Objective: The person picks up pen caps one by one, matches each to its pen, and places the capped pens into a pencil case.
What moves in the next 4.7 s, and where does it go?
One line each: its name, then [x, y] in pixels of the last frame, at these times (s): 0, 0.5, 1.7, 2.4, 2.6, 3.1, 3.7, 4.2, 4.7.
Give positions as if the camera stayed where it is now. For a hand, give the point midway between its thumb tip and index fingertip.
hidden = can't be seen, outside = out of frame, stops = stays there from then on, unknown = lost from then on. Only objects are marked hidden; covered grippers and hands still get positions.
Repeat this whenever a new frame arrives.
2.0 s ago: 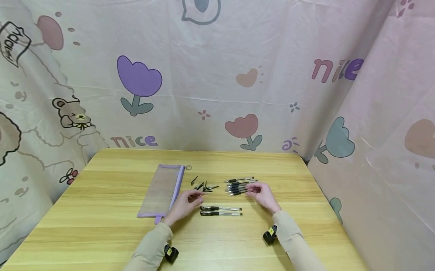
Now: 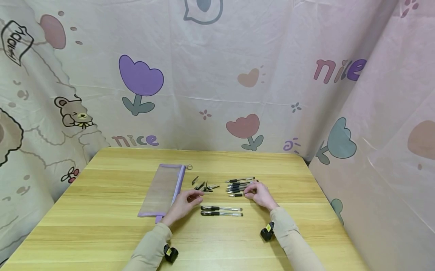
left hand: [198, 199] [198, 199] [201, 195] [201, 196] [200, 197] [200, 197] [199, 197] [197, 195] [199, 189]

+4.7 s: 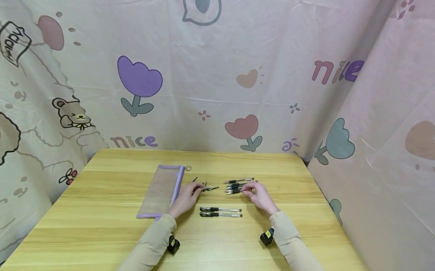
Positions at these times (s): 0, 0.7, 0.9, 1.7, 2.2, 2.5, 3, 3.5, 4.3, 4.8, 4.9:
clear pen with black grip: [242, 191] [236, 192] [235, 191] [232, 192] [230, 193] [229, 192] [232, 191] [228, 193] stops
pen cap with black clip: [204, 189] [210, 193] stops
left hand: [198, 190] [203, 195] [204, 196] [206, 196] stops
right hand: [238, 194] [232, 194] [230, 194] [227, 194] [225, 195] [225, 194] [229, 193] [226, 195] stops

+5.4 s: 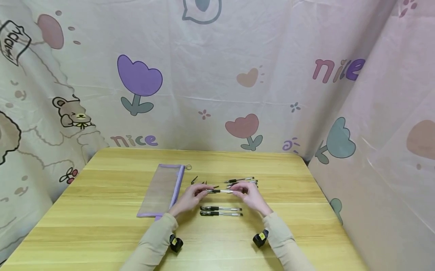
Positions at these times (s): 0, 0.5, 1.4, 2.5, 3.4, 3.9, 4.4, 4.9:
clear pen with black grip: [224, 191] [223, 197] [222, 202] stops
pen cap with black clip: [208, 191] [207, 197] [207, 202] stops
left hand: [205, 193] [202, 199] [201, 205] [200, 205] [200, 203] [201, 196] stops
right hand: [228, 194] [235, 200] [235, 206] [235, 207] [235, 203] [241, 192] stops

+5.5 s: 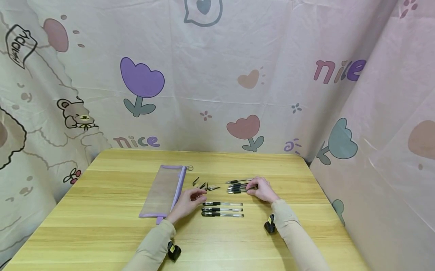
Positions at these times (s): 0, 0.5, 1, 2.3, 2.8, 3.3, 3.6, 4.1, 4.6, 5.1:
pen cap with black clip: [215, 188] [215, 188] [215, 188] [215, 188] [215, 188] [216, 187] [216, 187] [214, 182] [207, 182] [208, 185]
left hand: [202, 198] [201, 198] [199, 197] [212, 184] [213, 186] [213, 187] [213, 188] [211, 184] [204, 182] [202, 186]

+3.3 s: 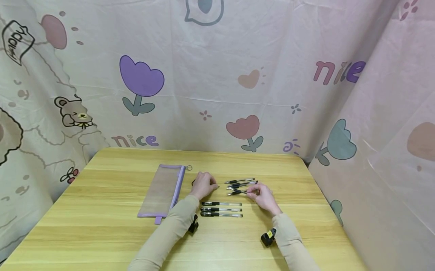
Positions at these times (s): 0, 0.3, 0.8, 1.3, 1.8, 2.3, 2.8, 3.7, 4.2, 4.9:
clear pen with black grip: [243, 191] [243, 191] [242, 191] [243, 190] [241, 186] [236, 189] [233, 191] [229, 192] stops
pen cap with black clip: [215, 187] [215, 187] [214, 182] [207, 182] [208, 185] [212, 190] [213, 192] stops
left hand: [212, 187] [212, 188] [210, 184] [204, 182] [201, 186] [205, 191] [207, 193] [209, 194] stops
right hand: [244, 196] [244, 196] [244, 196] [243, 194] [239, 194] [235, 193] [232, 194] [229, 195] stops

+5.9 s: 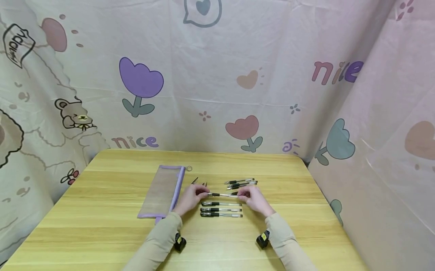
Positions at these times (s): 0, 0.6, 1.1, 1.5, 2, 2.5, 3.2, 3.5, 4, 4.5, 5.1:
right hand: [234, 200] [234, 203] [233, 203] [234, 202] [234, 203] [234, 203] [242, 189] [242, 191] [242, 194] stops

